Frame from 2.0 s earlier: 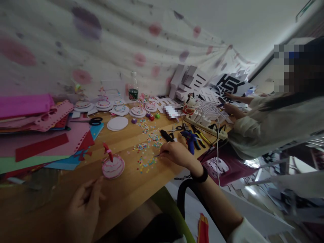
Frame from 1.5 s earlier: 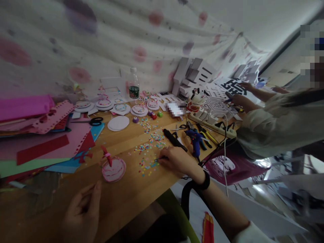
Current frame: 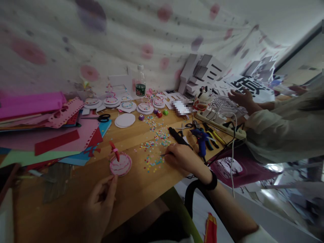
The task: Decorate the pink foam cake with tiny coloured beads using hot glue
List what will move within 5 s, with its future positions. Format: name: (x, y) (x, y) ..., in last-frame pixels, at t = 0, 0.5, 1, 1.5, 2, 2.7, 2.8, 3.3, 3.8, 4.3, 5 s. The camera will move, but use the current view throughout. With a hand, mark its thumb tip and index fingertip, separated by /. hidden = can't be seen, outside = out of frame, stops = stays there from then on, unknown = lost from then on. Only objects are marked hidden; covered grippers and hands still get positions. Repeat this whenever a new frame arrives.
dark blue tweezers: (166, 155) (167, 154) (165, 156) (164, 162) (156, 171) (161, 170) (161, 171) (162, 170) (158, 167) (139, 165) (139, 163)
left hand: (119, 177)/(114, 179) (119, 178)/(114, 179) (120, 178)/(115, 179) (144, 173)/(146, 173) (146, 169)/(148, 174) (142, 169)/(143, 171) (144, 170)/(144, 172) (144, 171)/(143, 172) (108, 181)/(111, 187) (120, 177)/(119, 168) (120, 176)/(122, 168)
right hand: (168, 155)/(167, 157) (167, 155)/(167, 156) (167, 156)/(166, 158) (161, 161)/(162, 164) (163, 172)/(158, 173) (156, 172)/(156, 174) (155, 173)/(155, 173) (154, 172)/(156, 175) (148, 168)/(151, 172) (130, 165)/(133, 170) (131, 165)/(134, 168)

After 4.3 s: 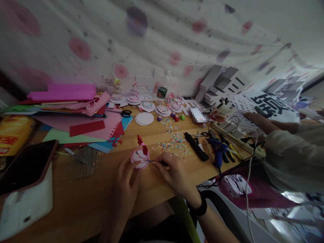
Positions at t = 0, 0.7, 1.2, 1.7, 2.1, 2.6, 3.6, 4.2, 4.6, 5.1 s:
dark blue tweezers: (160, 163) (159, 161) (160, 162) (159, 162) (161, 163) (165, 180) hidden (210, 186) (195, 203) (199, 221)
left hand: (140, 170)/(140, 162) (139, 169)/(142, 163) (139, 169)/(142, 163) (140, 169)/(142, 162) (139, 169)/(141, 162) (140, 182)/(144, 179) unknown
right hand: (153, 161)/(154, 166) (152, 161)/(154, 165) (154, 162)/(155, 165) (151, 161)/(152, 164) (153, 161)/(155, 166) (161, 183)/(159, 181) (235, 155)/(237, 168) (206, 169)/(210, 187) (189, 187)/(194, 203) (194, 206)/(197, 232)

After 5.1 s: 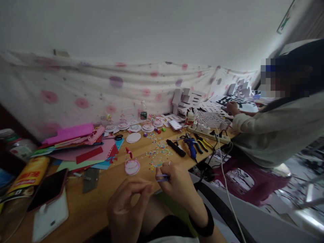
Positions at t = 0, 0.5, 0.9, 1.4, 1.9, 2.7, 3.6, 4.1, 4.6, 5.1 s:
dark blue tweezers: (162, 178) (163, 188) (160, 197) (157, 198) (153, 196) (155, 197) (165, 185) (165, 178) (162, 168) (192, 172)
left hand: (148, 183)/(151, 190) (147, 186)/(150, 185) (148, 195)/(155, 193) (144, 197)/(153, 195) (140, 202)/(140, 199) (143, 204)/(149, 201) (116, 191)/(114, 185) (146, 194)/(144, 182) (139, 186)/(137, 186) (123, 174)/(125, 171)
right hand: (158, 171)/(162, 185) (152, 192)/(166, 199) (143, 221)/(155, 218) (141, 226)/(156, 226) (143, 211)/(157, 218) (149, 205)/(163, 214) (134, 196)/(140, 197) (135, 185)/(136, 187) (140, 174)/(145, 179) (173, 169)/(176, 177)

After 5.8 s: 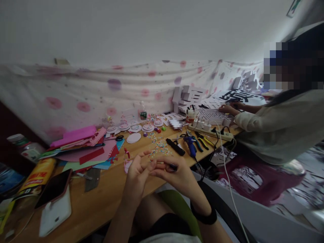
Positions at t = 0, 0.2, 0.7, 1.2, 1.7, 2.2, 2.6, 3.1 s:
dark blue tweezers: (171, 167) (176, 165) (240, 143) (220, 148) (207, 145) hidden hidden hidden
left hand: (156, 160)/(151, 151) (159, 158)/(154, 149) (148, 165)/(146, 169) (110, 166)/(105, 159) (132, 170)/(121, 160) (133, 168)/(126, 160) (133, 168)/(127, 160) (132, 170)/(124, 163)
right hand: (149, 172)/(148, 165) (156, 168)/(153, 166) (218, 129)/(220, 147) (204, 143)/(210, 144) (195, 139)/(207, 141) (186, 142)/(193, 147) (182, 143)/(189, 147) unknown

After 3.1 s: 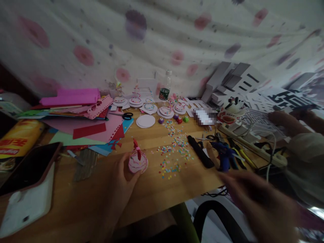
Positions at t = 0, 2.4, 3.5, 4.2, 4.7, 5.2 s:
blue hot glue gun: (224, 151) (224, 151) (224, 151) (230, 152) (204, 172) (166, 175)
left hand: (137, 169)/(128, 154) (187, 177)/(183, 176) (193, 210)/(194, 200) unknown

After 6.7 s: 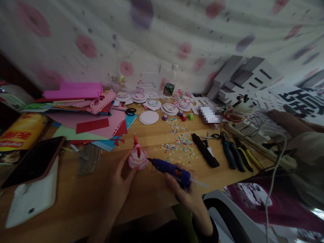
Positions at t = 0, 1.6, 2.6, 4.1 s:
dark blue tweezers: hidden hidden (219, 170) (205, 172)
blue hot glue gun: (171, 171) (239, 146) (231, 150) (231, 150)
right hand: (167, 177)/(166, 172) (230, 146)/(232, 154) (224, 174)/(212, 169) (203, 171)/(201, 172)

